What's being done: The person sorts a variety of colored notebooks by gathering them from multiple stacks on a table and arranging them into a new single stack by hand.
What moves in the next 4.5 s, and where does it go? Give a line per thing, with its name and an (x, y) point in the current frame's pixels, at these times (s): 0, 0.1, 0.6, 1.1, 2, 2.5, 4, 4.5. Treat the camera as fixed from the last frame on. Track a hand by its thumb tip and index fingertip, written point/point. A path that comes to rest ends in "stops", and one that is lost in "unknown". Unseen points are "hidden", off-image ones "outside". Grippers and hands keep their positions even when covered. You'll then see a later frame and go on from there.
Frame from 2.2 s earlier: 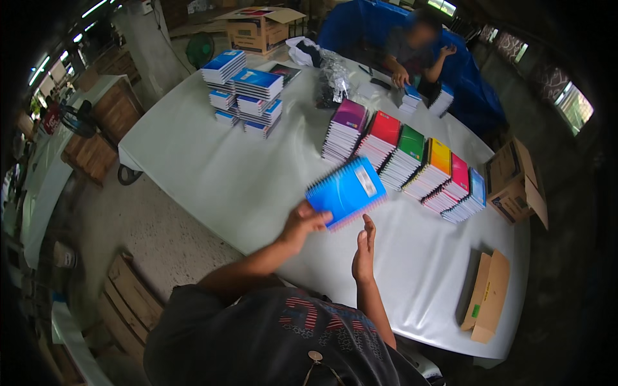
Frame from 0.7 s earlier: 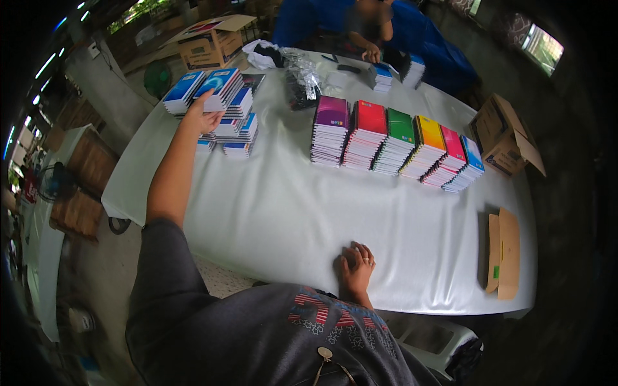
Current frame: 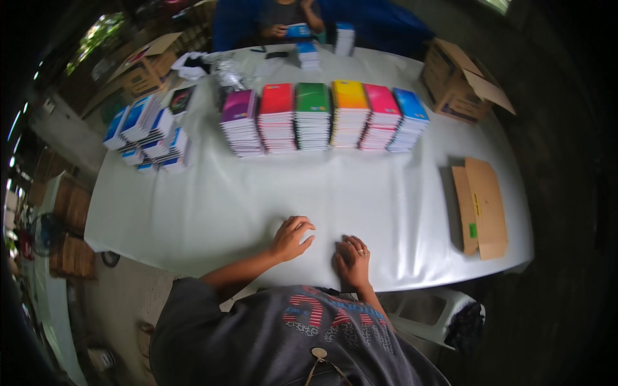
bundle of mixed-color spiral notebooks: (409, 104) (409, 104) (409, 104) (410, 105) (358, 230) stops
pink spiral notebook: (381, 99) (381, 99) (381, 99) (381, 99) (381, 99) (403, 105) (391, 213) (391, 213)
left hand: (312, 238)/(311, 230) (320, 240)/(320, 231) (349, 241)/(349, 233) (349, 243)/(348, 236) (369, 179)/(364, 163) (390, 114)/(391, 104) (327, 137)/(334, 119) (311, 112)/(306, 103)
right hand: (339, 257)/(342, 244) (352, 256)/(355, 244) (379, 240)/(382, 230) (419, 115)/(425, 103) (365, 255)/(364, 243) (375, 248)/(372, 238) (368, 235)/(383, 220) (375, 234)/(382, 220)

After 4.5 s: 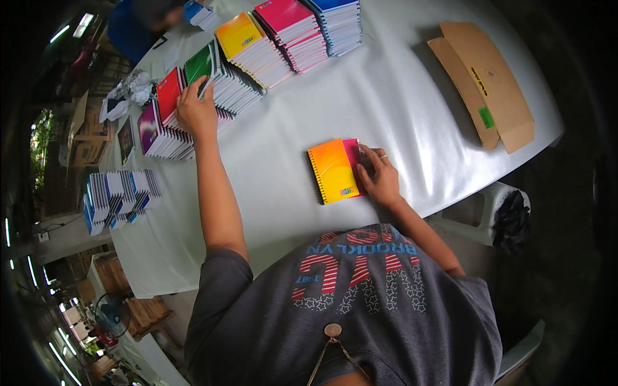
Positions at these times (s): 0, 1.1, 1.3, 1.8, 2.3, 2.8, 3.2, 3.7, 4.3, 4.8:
green spiral notebook: (201, 67) (336, 167) (336, 166) (350, 145) (350, 145) (350, 145) (350, 145) (350, 145) hidden hidden
red spiral notebook: (169, 93) (171, 94) (247, 119) (333, 176) (336, 169) (335, 168) (335, 169) (333, 170) (339, 192) (339, 192)
red spiral notebook: hidden hidden (173, 99) (173, 99) (173, 99) (173, 99) (173, 99) (256, 111) (334, 157) (333, 157)
left hand: (208, 82)/(198, 77) (178, 114)/(168, 102) (229, 128)/(223, 124) (313, 162)/(312, 135) (277, 110)/(258, 84) (228, 94)/(214, 81) (214, 93)/(203, 74) (232, 130)/(228, 126) (295, 86)/(300, 68) (250, 52)/(243, 44)
right hand: (361, 166)/(362, 145) (357, 171)/(359, 151) (358, 170)/(360, 151) (350, 185)/(357, 154) (349, 180)/(357, 149) (353, 175)/(356, 150) (349, 178)/(354, 156) (354, 173)/(356, 156) (366, 182)/(354, 163) (360, 181)/(353, 163)

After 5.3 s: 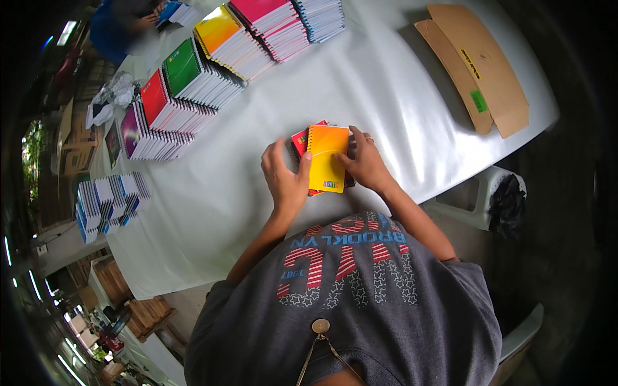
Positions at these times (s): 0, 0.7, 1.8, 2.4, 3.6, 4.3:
bundle of mixed-color spiral notebooks: (324, 159) (335, 154) (339, 165) (334, 153) (342, 164) (352, 146)
yellow spiral notebook: (327, 158) (330, 168) (340, 176) (333, 153) hidden hidden
blue spiral notebook: hidden hidden hidden hidden (338, 161) outside
left hand: (315, 161)/(292, 143) (330, 171)/(313, 134) (340, 173)/(330, 149) (339, 163)/(339, 161) (318, 160)/(322, 152) outside
right hand: (339, 152)/(350, 128) (338, 174)/(347, 131) (337, 177)/(340, 151) (343, 155)/(336, 147) (355, 127)/(332, 144) (364, 145)/(353, 127)

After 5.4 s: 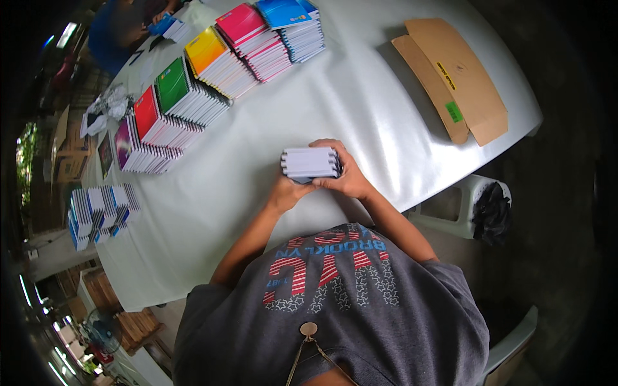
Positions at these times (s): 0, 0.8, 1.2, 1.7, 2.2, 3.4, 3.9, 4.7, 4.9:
bundle of mixed-color spiral notebooks: (311, 164) (315, 167) (328, 168) (320, 166) (320, 167) (320, 171) (311, 172) stops
pair of purple spiral notebooks: (123, 143) (123, 143) (123, 138) (111, 143) (282, 136) (317, 170) (312, 185) hidden hidden
left hand: (317, 185)/(314, 164) (281, 150)/(285, 129) (142, 135)/(121, 127) (113, 156)/(108, 158) (242, 164)/(253, 157) (288, 170)/(279, 134) (315, 194)/(295, 154) (317, 188)/(314, 173) (318, 187)/(316, 172)
right hand: (316, 183)/(318, 147) (324, 160)/(308, 158) (334, 165)/(326, 156) (328, 163)/(321, 152) (328, 162)/(326, 149) (324, 175)/(324, 148) (308, 197)/(319, 147) (315, 192)/(323, 148) (317, 193)/(322, 149)

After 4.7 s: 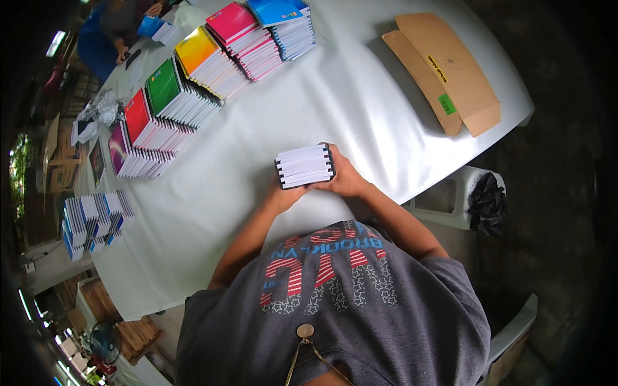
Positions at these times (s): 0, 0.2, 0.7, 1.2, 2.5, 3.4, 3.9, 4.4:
bundle of mixed-color spiral notebooks: (305, 166) (306, 166) (312, 175) (317, 184) (313, 175) (264, 205) (182, 269) (123, 250)
left hand: (313, 185)/(309, 170) (314, 184)/(311, 170) (314, 189)/(308, 170) (297, 179)/(300, 171) (324, 190)/(302, 164) (277, 216)/(252, 193) (201, 272)/(190, 254) (125, 246)/(132, 242)
right hand: (311, 189)/(318, 145) (314, 190)/(318, 146) (318, 192)/(321, 153) (333, 149)/(313, 166) (313, 193)/(319, 159) (277, 217)/(275, 193) (187, 261)/(188, 232) (212, 246)/(199, 232)

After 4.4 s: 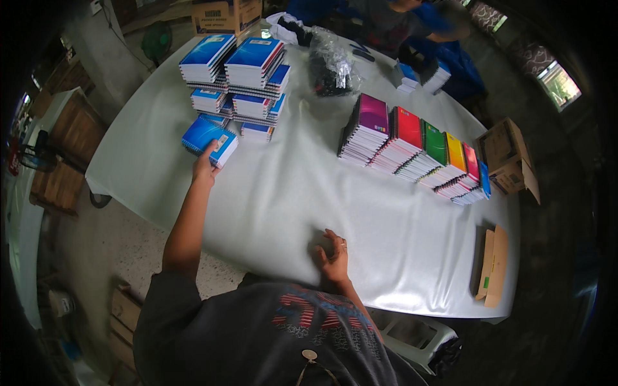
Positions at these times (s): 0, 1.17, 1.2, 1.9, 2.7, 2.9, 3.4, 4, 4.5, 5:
pair of purple spiral notebooks: (374, 114) (374, 114) (374, 114) (374, 114) (374, 114) (374, 114) (374, 114) (369, 101) (392, 103) (434, 253)
left hand: (215, 142)/(214, 147) (212, 142)/(212, 147) (213, 143)/(213, 148) (208, 141)/(210, 146) (198, 147)/(199, 160) (226, 170)/(215, 172) (363, 219)/(363, 202) (372, 118)/(362, 104) (393, 96)/(388, 81) (429, 256)/(435, 243)
right hand: (319, 249)/(327, 231) (324, 248)/(327, 238) (324, 248)/(326, 238) (325, 249)/(327, 240) (326, 248)/(327, 240) (324, 249)/(326, 239) (344, 266)/(345, 253) (400, 280)/(402, 271) (410, 271)/(407, 260) (431, 252)/(424, 248)

